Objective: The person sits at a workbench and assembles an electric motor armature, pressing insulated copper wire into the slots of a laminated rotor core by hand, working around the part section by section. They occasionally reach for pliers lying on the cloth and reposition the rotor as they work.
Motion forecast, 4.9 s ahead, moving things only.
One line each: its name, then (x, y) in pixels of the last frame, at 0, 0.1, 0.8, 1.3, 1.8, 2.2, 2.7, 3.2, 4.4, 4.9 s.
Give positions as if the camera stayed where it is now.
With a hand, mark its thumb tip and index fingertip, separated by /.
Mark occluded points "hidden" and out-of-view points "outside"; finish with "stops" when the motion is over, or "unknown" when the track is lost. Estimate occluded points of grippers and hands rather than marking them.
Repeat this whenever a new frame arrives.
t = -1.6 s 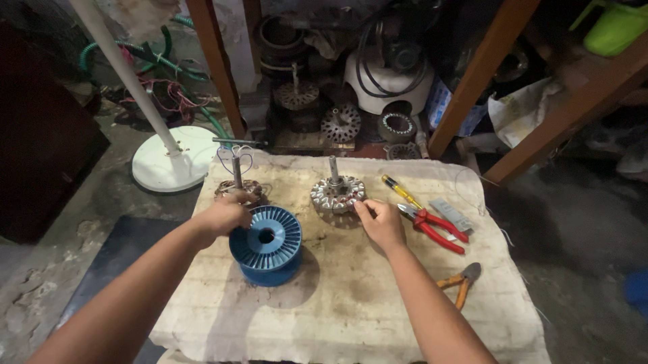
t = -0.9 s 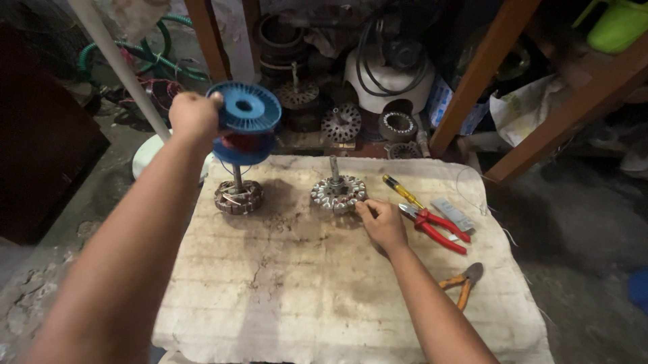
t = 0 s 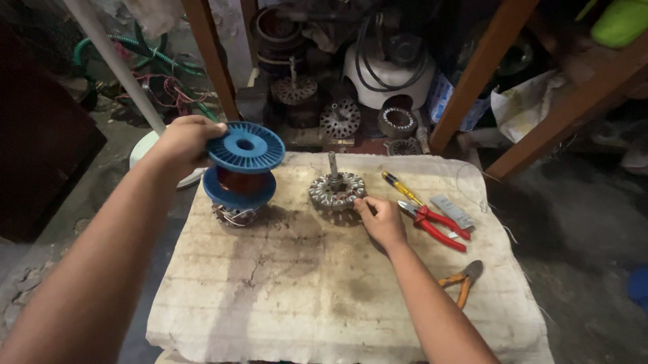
blue spool of copper wire: (243, 165) (241, 161) (237, 165) (247, 159) (254, 149) (262, 153) (257, 157) (249, 177) stops
left hand: (224, 125)/(224, 132) (215, 126)/(218, 131) (211, 132)/(210, 136) (218, 126)/(215, 131) (208, 130)/(220, 128) (243, 183)/(250, 179) (246, 184)/(252, 177) (226, 209)/(211, 166) (345, 213)/(344, 191) (336, 216)/(343, 196)
right hand: (356, 201)/(359, 206) (356, 201)/(359, 206) (356, 201)/(361, 206) (355, 193)/(364, 188) (271, 136)/(270, 136) (287, 139)/(282, 140) (281, 144)/(278, 138) (269, 165)/(270, 167) (357, 206)/(356, 203) (355, 213)/(355, 209)

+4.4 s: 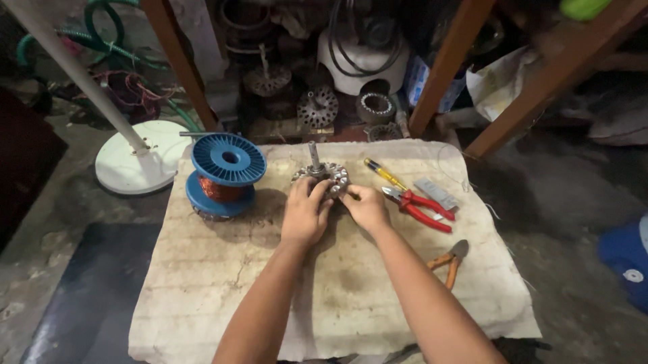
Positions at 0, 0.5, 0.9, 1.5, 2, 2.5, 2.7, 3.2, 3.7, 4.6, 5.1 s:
left hand: (331, 203)/(328, 181) (322, 207)/(327, 186) (326, 204)/(325, 182) (329, 209)/(330, 187) (329, 211)/(336, 188) (330, 204)/(326, 181) (333, 200)/(327, 180) (333, 202)/(323, 180) (304, 191)/(288, 181) (302, 197)/(296, 181) (314, 191)/(298, 183)
right hand: (342, 195)/(341, 192) (341, 203)/(340, 198) (345, 194)/(339, 192) (343, 191)/(334, 186) (347, 188)/(346, 186) (350, 186)/(352, 184) (348, 191)/(348, 185) (342, 200)/(339, 194) (327, 199)/(336, 199) (350, 187)/(347, 176) (351, 183)/(351, 179)

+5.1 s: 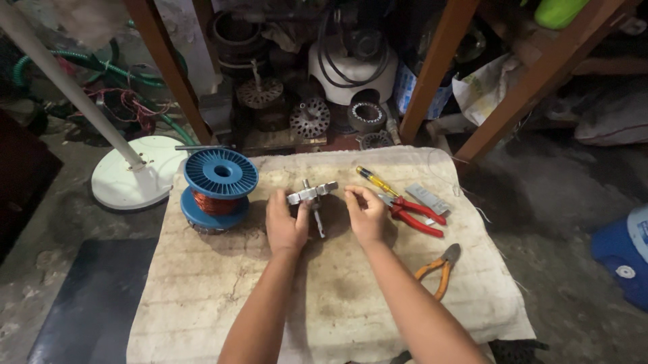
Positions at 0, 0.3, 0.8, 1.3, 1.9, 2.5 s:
left hand: (309, 200)/(292, 193) (309, 198)/(295, 191) (307, 199)/(301, 184) (325, 195)/(325, 181) (321, 195)/(320, 179) (322, 197)/(318, 181)
right hand: (346, 191)/(345, 187) (350, 177)/(345, 181) (351, 191)/(346, 183) (350, 201)/(343, 193) (336, 209)/(331, 202) (356, 213)/(353, 205)

